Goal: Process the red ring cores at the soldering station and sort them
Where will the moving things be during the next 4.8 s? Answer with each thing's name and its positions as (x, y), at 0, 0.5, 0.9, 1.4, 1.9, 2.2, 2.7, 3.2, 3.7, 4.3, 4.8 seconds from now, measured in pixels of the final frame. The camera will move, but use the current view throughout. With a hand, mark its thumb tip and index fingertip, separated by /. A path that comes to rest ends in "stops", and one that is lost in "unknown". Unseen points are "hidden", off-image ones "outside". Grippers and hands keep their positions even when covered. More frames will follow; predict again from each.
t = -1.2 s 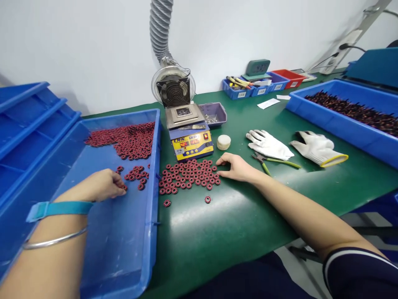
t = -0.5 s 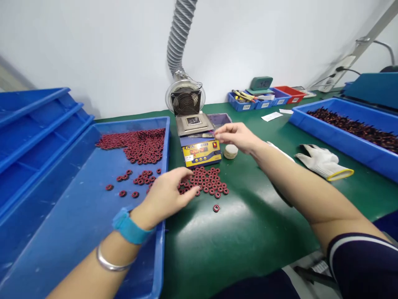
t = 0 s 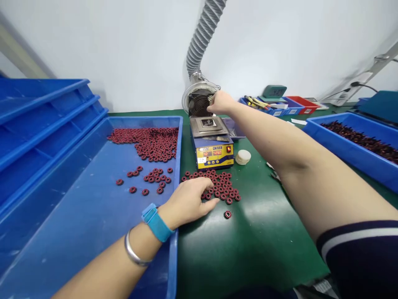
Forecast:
red ring core: hidden hidden hidden (215, 138) (216, 176) (195, 166) (216, 177) (227, 157) (218, 110) (211, 114) (216, 157)
left hand: (216, 200)/(212, 193) (216, 201)/(212, 196) (217, 201)/(212, 195) (219, 179)/(213, 174) (219, 175)/(212, 180) (198, 160)/(196, 167) (219, 174)/(212, 182) (203, 161)/(198, 169) (211, 170)/(205, 175) (212, 172)/(207, 178) (223, 179)/(212, 175)
right hand: (210, 110)/(212, 107) (205, 116)/(207, 108) (206, 110)/(207, 105) (212, 143)/(216, 138) (218, 186)/(219, 179) (218, 189)/(219, 183) (222, 182)/(223, 180) (229, 161)/(229, 158) (220, 112)/(220, 115) (213, 114)/(214, 114) (216, 159)/(219, 155)

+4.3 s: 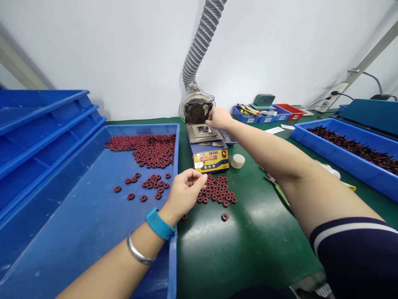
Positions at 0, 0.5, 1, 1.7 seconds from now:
red ring core: (206, 121) (212, 161) (154, 177) (151, 187)
left hand: (208, 175)/(205, 182) (218, 181)/(208, 179) (159, 182)/(156, 181) (158, 188)/(146, 185)
right hand: (208, 122)/(209, 121) (212, 163)/(215, 159) (237, 195)/(237, 190) (244, 201)/(242, 194)

